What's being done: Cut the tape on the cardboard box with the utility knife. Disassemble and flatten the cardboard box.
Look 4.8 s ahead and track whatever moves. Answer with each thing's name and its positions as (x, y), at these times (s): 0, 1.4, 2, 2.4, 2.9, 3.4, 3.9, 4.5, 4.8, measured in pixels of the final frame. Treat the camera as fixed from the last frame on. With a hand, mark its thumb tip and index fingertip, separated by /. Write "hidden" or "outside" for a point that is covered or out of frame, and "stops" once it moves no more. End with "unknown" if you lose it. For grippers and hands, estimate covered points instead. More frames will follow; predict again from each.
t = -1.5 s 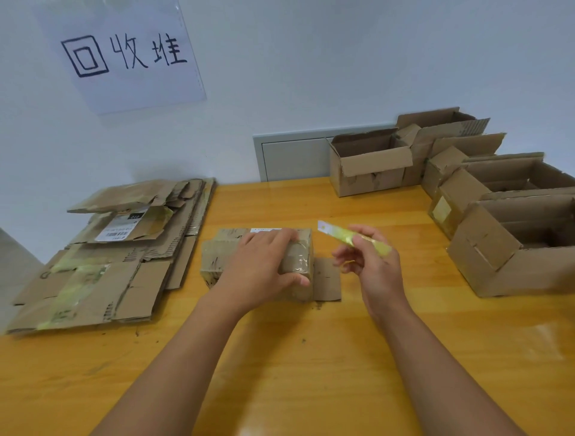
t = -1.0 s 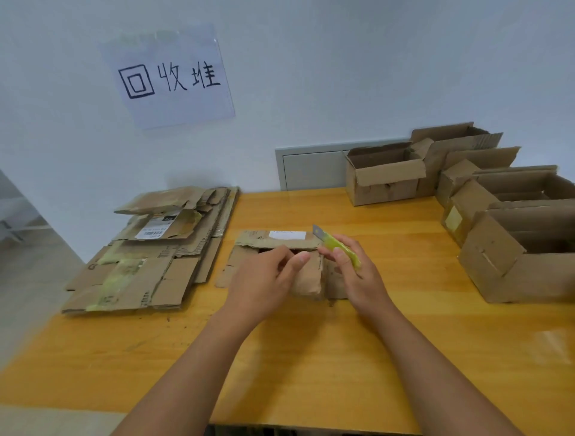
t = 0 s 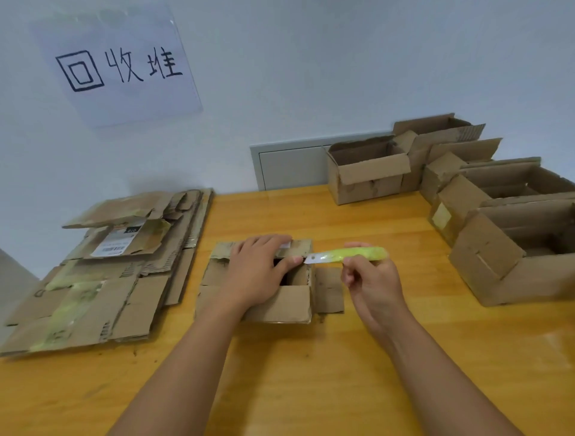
yellow utility knife: (347, 255) (343, 271) (340, 273) (321, 275) (341, 270) (353, 354) (297, 376) stops
small cardboard box with white label: (262, 281) (258, 297) (257, 290) (251, 279) (255, 278) (254, 278) (242, 288) (246, 276) (248, 274)
left hand: (297, 252)/(292, 232) (293, 269)/(285, 245) (280, 252)/(265, 240) (281, 258)/(263, 228) (279, 244)/(265, 226) (269, 263)/(260, 227) (223, 282)/(170, 243) (191, 294)/(189, 257) (202, 302)/(196, 264)
right hand: (343, 262)/(344, 249) (330, 259)/(330, 254) (311, 261)/(311, 243) (297, 285)/(309, 251) (342, 249)/(333, 237) (325, 279)/(343, 256) (255, 284)/(294, 231) (291, 277)/(289, 236) (296, 253)/(292, 249)

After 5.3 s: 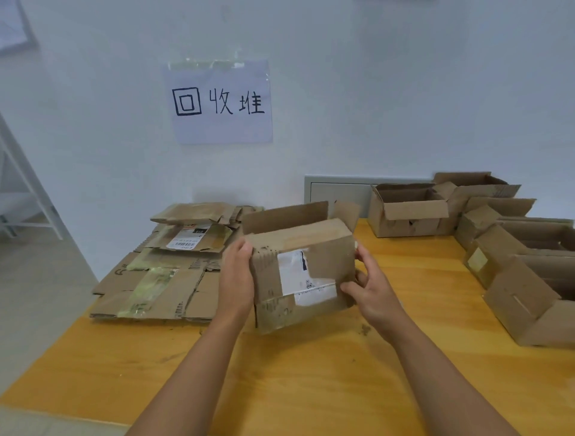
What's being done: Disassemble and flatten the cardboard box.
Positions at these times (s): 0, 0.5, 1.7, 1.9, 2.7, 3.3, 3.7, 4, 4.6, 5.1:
small cardboard box with white label: (301, 268) (327, 264) (334, 269) (350, 293) (307, 302) (304, 306) (307, 307) (308, 308) (309, 311) (298, 322)
left hand: (245, 242)/(265, 245) (269, 250)/(283, 243) (281, 278)/(292, 258) (319, 314)/(325, 303) (287, 299)/(274, 302) (290, 295)/(296, 291) (285, 273)/(280, 283) (296, 267)/(287, 264) (298, 272)/(288, 259) (311, 310)/(296, 287)
right hand: (341, 283)/(349, 241) (364, 252)/(368, 254) (375, 248)/(368, 245) (372, 248)/(368, 253) (338, 305)/(334, 275) (313, 309)/(313, 289) (310, 294)/(316, 286) (303, 286)/(310, 267) (309, 270)/(310, 254) (312, 282)/(324, 268)

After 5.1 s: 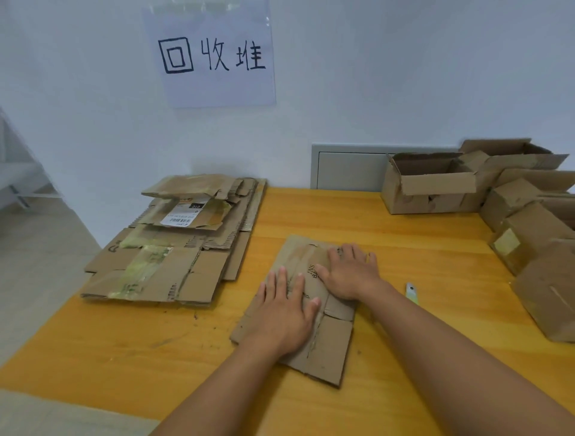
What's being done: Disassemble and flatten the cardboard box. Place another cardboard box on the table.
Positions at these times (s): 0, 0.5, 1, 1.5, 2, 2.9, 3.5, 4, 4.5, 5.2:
small cardboard box with white label: (301, 306) (305, 301) (333, 261) (279, 235) (237, 195) (191, 204) (188, 212) (185, 199) (192, 204) (192, 204)
plain taped cardboard box: (548, 292) (548, 292) (548, 292) (548, 292) (548, 292) (548, 292) (548, 292) (548, 292) (548, 292) outside
left hand: (315, 296)/(300, 269) (334, 315)/(302, 270) (315, 284)/(264, 227) (210, 240)/(212, 237) (186, 222)/(204, 220) (151, 208)/(158, 206) (186, 220)/(183, 209) (198, 208)/(191, 191) (363, 270)/(356, 239) outside
right hand: (317, 264)/(331, 248) (311, 261)/(333, 233) (364, 194)/(367, 207) (342, 226)/(333, 226) (309, 206)/(306, 211) (204, 213)/(215, 206) (197, 228)/(206, 210) (224, 212)/(224, 193) (381, 259)/(378, 233) outside

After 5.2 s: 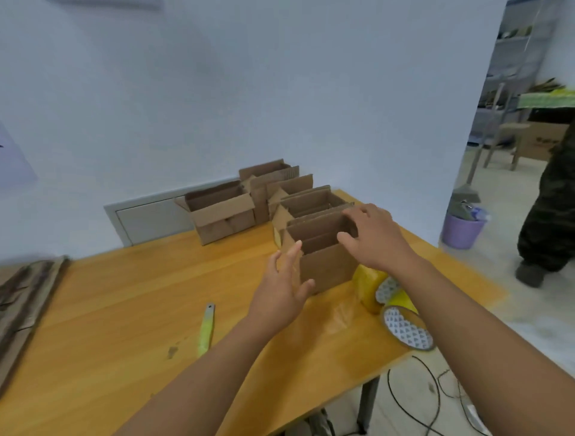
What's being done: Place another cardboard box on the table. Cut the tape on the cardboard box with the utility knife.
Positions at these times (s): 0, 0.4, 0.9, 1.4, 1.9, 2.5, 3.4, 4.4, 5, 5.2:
yellow utility knife: (206, 330) (206, 330) (206, 330) (206, 330) (206, 330) (207, 335) (166, 254) (133, 282) (119, 285) (118, 284)
plain taped cardboard box: (322, 252) (315, 252) (195, 266) (73, 305) (112, 300) (116, 303) (84, 273) (119, 318) (127, 320) (127, 319)
left hand: (313, 279)/(301, 242) (289, 259)/(284, 256) (122, 255)/(119, 251) outside (29, 311)/(15, 316) (84, 339)/(41, 306) (9, 293)/outside (87, 294)/(56, 266) (101, 297)/(49, 264) (100, 295)/(45, 264)
right hand: (338, 231)/(343, 210) (324, 232)/(332, 221) (224, 284)/(234, 250) (100, 274)/(153, 248) (147, 276)/(156, 274) (191, 319)/(206, 303) (129, 285)/(175, 249) (95, 319)/(119, 283) (112, 297)/(111, 269) (109, 294)/(112, 268)

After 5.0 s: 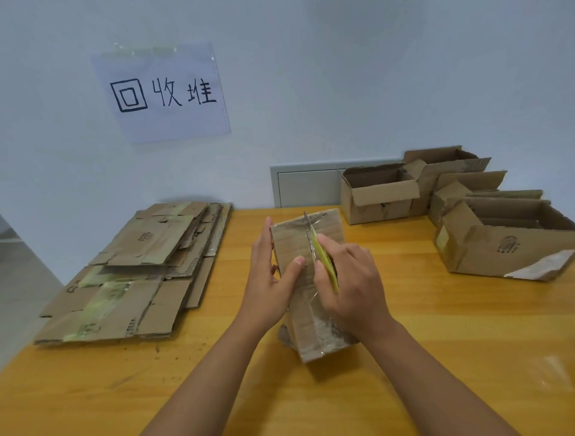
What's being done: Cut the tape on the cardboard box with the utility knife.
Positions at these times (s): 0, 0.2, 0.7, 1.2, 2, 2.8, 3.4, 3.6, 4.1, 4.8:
yellow utility knife: (322, 252) (320, 251) (318, 261) (322, 280) (320, 275) (319, 277) (320, 291) (329, 298) (335, 261) (343, 247)
plain taped cardboard box: (312, 285) (313, 284) (309, 281) (302, 277) (301, 260) (281, 254) (284, 254) (284, 254) (286, 268) (282, 262)
left hand: (301, 257)/(268, 215) (301, 256)/(267, 215) (297, 253)/(261, 218) (288, 244)/(253, 218) (298, 268)/(269, 241) (280, 262)/(251, 235) (281, 261)/(252, 235) (276, 259)/(249, 234) (271, 258)/(246, 240) (295, 256)/(290, 250)
right hand: (318, 262)/(320, 235) (317, 259)/(318, 234) (318, 267)/(317, 247) (325, 285)/(319, 267) (321, 279)/(315, 260) (320, 284)/(313, 266) (322, 298)/(314, 283) (331, 304)/(322, 291) (334, 271)/(332, 236) (339, 256)/(341, 230)

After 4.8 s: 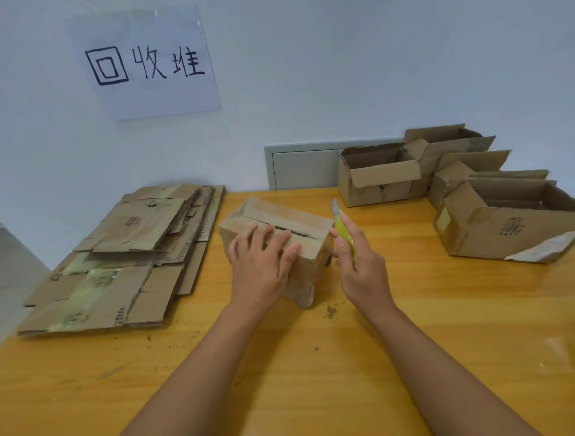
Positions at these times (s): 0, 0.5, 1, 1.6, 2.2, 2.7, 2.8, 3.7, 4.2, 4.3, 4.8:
yellow utility knife: (343, 231) (349, 238) (329, 250) (324, 252) (352, 235) (346, 243) (347, 241) (338, 232) (352, 257) (354, 256) (356, 248)
plain taped cardboard box: (278, 247) (272, 263) (257, 286) (259, 291) (262, 285) (263, 285) (263, 286) (265, 287) (277, 296) stops
left hand: (291, 241)/(286, 234) (307, 260)/(289, 256) (272, 273)/(264, 262) (287, 266)/(281, 233) (283, 263)/(279, 240) (285, 267)/(283, 245) (284, 268)/(282, 247) (281, 266)/(283, 243) (310, 288)/(311, 249) (315, 286)/(315, 247) (311, 273)/(305, 248)
right hand: (338, 240)/(340, 213) (338, 244)/(335, 234) (312, 275)/(315, 242) (310, 265)/(309, 236) (360, 221)/(347, 221) (347, 233)/(342, 240) (351, 230)/(344, 238) (343, 204)/(330, 217) (356, 227)/(342, 239) (357, 225)/(343, 238) (360, 219)/(350, 237)

